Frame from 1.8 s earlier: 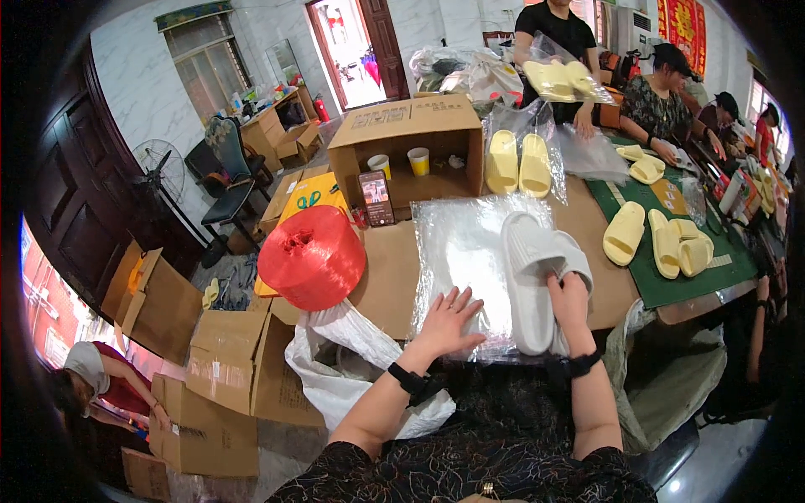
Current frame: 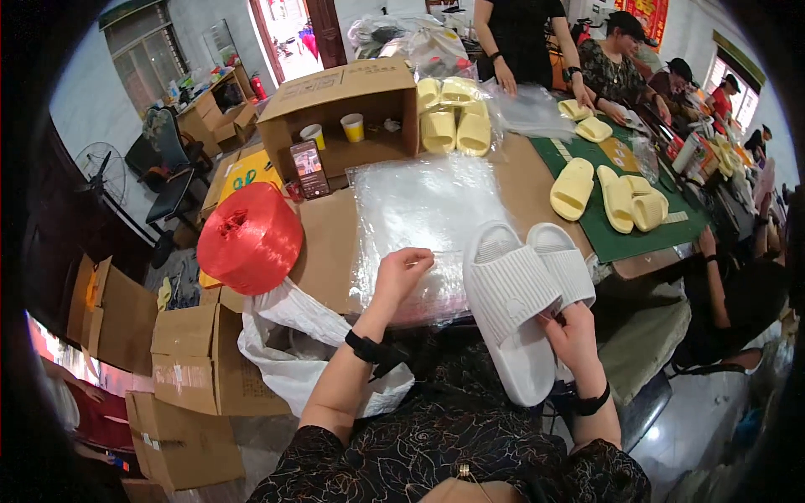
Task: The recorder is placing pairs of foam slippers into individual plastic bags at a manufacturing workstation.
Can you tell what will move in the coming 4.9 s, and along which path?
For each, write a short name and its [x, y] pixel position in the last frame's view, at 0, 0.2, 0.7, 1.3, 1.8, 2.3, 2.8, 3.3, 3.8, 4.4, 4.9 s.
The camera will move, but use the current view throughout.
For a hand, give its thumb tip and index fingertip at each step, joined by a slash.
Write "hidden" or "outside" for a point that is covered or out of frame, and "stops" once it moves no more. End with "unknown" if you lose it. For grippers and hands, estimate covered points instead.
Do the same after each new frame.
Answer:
pair of light gray foam slippers: [526, 299] [542, 297] [506, 315] [527, 314] [485, 304] [441, 259] [433, 221] [423, 236] [423, 236] [427, 218] [431, 228]
clear plastic bag: [425, 239] [427, 240] [432, 236] [430, 234] [427, 238] [414, 242] [409, 235] [425, 239] [429, 241] [427, 229] [433, 238]
left hand: [431, 261]/[430, 255] [432, 262]/[434, 261] [433, 257]/[433, 256] [435, 256]/[436, 256] [461, 278]/[463, 272] [452, 286]/[465, 272] [437, 299]/[449, 286] [383, 280]/[379, 298] [391, 297]/[394, 300] [363, 265]/[374, 265] [389, 285]/[390, 288]
right hand: [542, 315]/[547, 302] [556, 308]/[563, 298] [527, 332]/[532, 320] [536, 328]/[549, 326] [490, 308]/[502, 304] [448, 276]/[448, 268] [432, 218]/[447, 216] [524, 320]/[515, 321] [502, 275]/[507, 270] [520, 236]/[514, 231] [515, 264]/[515, 251]

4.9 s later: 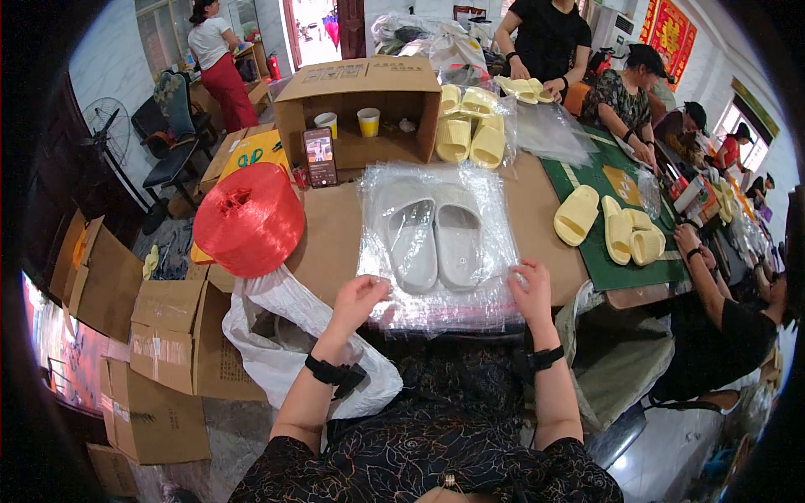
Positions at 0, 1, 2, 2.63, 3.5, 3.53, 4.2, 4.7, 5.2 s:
pair of light gray foam slippers: [434, 235] [454, 210] [474, 211] [242, 359] [287, 351] [289, 356] [283, 341] [304, 336] [285, 361]
clear plastic bag: [436, 245] [452, 214] [476, 211] [241, 357] [286, 351] [289, 356] [282, 341] [303, 336] [285, 361]
white woven sack: [299, 342] [299, 342] [299, 342] [299, 342] [299, 342] [299, 342] [296, 346] [288, 355] [284, 352]
left hand: [385, 286]/[385, 289] [416, 273]/[401, 255] [432, 292]/[429, 267] [188, 380]/[193, 353] [233, 356]/[249, 356] [240, 356]/[257, 354] [244, 335]/[259, 335] [314, 325]/[305, 332] [289, 384]/[294, 371]
right hand: [511, 281]/[513, 268] [495, 268]/[509, 257] [467, 287]/[475, 272] [473, 283]/[484, 259] [406, 344]/[406, 313] [398, 354]/[399, 325] [358, 373]/[345, 366] [354, 380]/[345, 375] [359, 374]/[348, 368]

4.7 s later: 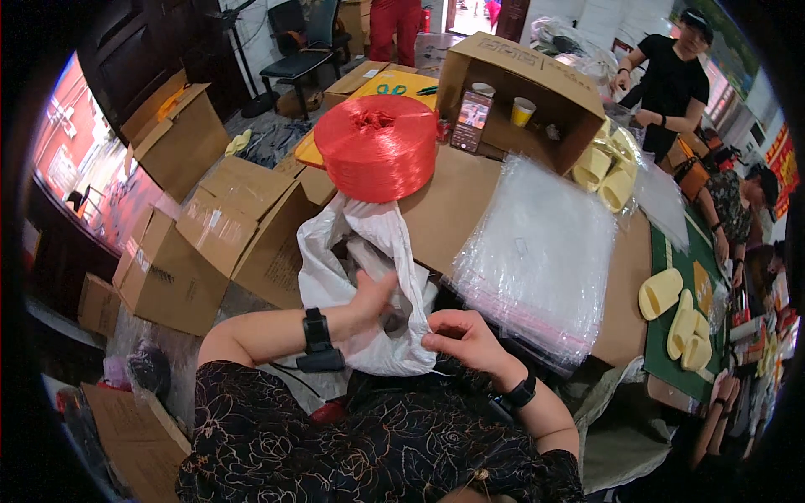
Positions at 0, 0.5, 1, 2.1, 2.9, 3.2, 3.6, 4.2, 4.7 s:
pair of light gray foam slippers: [377, 277] [348, 292] [348, 261] hidden hidden hidden hidden hidden hidden
clear plastic bag: [377, 277] [348, 292] [348, 261] hidden hidden hidden hidden hidden hidden
pair of yellow foam slippers: [670, 308] [670, 308] [670, 308] [670, 308] [670, 308] [670, 308] [669, 304] [662, 294] [596, 257]
white woven sack: [365, 289] [371, 285] [369, 273] [389, 276] stops
left hand: [396, 272]/[379, 274] [342, 315]/[351, 304] [404, 285]/[410, 299] [379, 316]/[378, 296] [523, 303]/[537, 269] [508, 320]/[523, 278] [496, 326]/[513, 281] [492, 330]/[516, 281] [491, 330]/[513, 281]
right hand: [423, 344]/[415, 334] [432, 341]/[423, 329] [413, 347]/[404, 333] [413, 345]/[404, 333] [571, 304]/[573, 289] [649, 303]/[666, 295] [631, 311]/[650, 309] [666, 278]/[673, 273] [581, 231]/[591, 199]

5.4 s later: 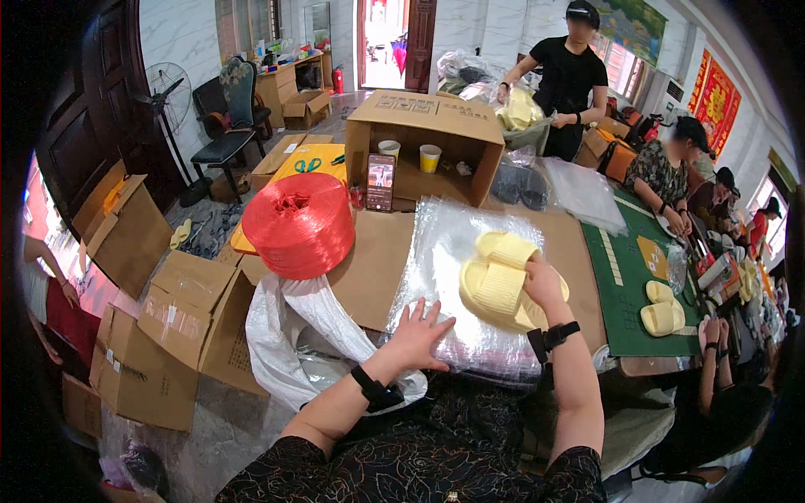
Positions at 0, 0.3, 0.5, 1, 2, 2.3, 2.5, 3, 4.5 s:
pair of yellow foam slippers: [509, 283] [532, 280] [541, 319] [554, 370] [529, 372] [506, 374] [499, 374] [486, 315] [482, 288]
clear plastic bag: [459, 287] [459, 287] [459, 287] [471, 287] [469, 287] [470, 287] [469, 288] [469, 305] [473, 299]
left hand: [444, 369]/[453, 318] [455, 370]/[460, 313] [453, 360]/[464, 313] [465, 345]/[470, 311] [467, 318]/[471, 310] [467, 307]/[474, 299] [475, 318]/[485, 307] [485, 341]/[502, 330] [415, 324]/[410, 335]
right hand: [522, 275]/[522, 269] [551, 285]/[552, 278] [554, 317]/[550, 315] [564, 363]/[565, 349] [544, 371]/[546, 357] [521, 372]/[528, 368] [512, 372]/[522, 372] [494, 308]/[503, 309] [533, 328]/[527, 336]

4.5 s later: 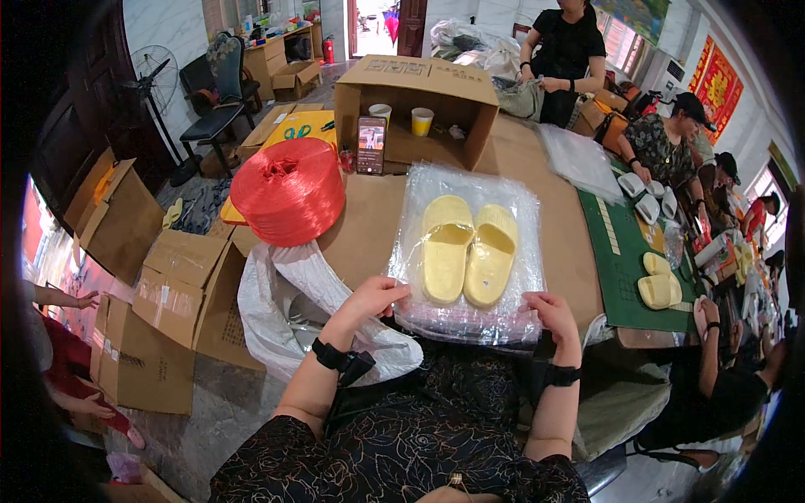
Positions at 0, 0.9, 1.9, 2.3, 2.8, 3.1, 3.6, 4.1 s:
left hand: [409, 288]/[404, 300] [409, 275]/[398, 276] [394, 287]/[403, 267] [404, 302]/[413, 294] [417, 267]/[414, 267] [443, 278]/[450, 249] [454, 298]/[462, 273] [430, 269]/[411, 246]
right hand: [530, 293]/[523, 302] [540, 288]/[535, 288] [534, 316]/[529, 294] [524, 324]/[525, 315] [534, 282]/[533, 292] [525, 285]/[530, 292] [499, 285]/[510, 271] [495, 284]/[519, 273]

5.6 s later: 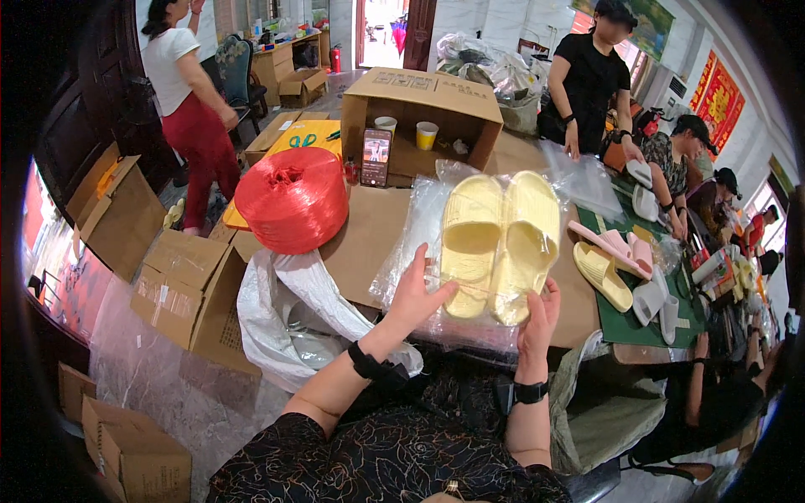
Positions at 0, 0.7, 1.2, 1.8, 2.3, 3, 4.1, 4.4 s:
pair of yellow foam slippers: [498, 246] [485, 248] [352, 275] [309, 346] hidden hidden hidden hidden
clear plastic bag: [496, 244] [485, 248] [351, 275] [309, 346] hidden hidden hidden hidden
left hand: [451, 285]/[428, 246] [459, 303]/[471, 282] [314, 343]/[332, 312] [294, 346]/[303, 349] [355, 338]/[363, 339] [340, 357]/[341, 352] [439, 322]/[443, 295] [443, 327]/[446, 297]
right hand: [530, 293]/[541, 277] [488, 307]/[495, 276] [403, 343]/[405, 311] [359, 366]/[357, 356] [351, 365]/[344, 360] [361, 377]/[356, 365] [611, 269]/[619, 274] [627, 247]/[616, 255]

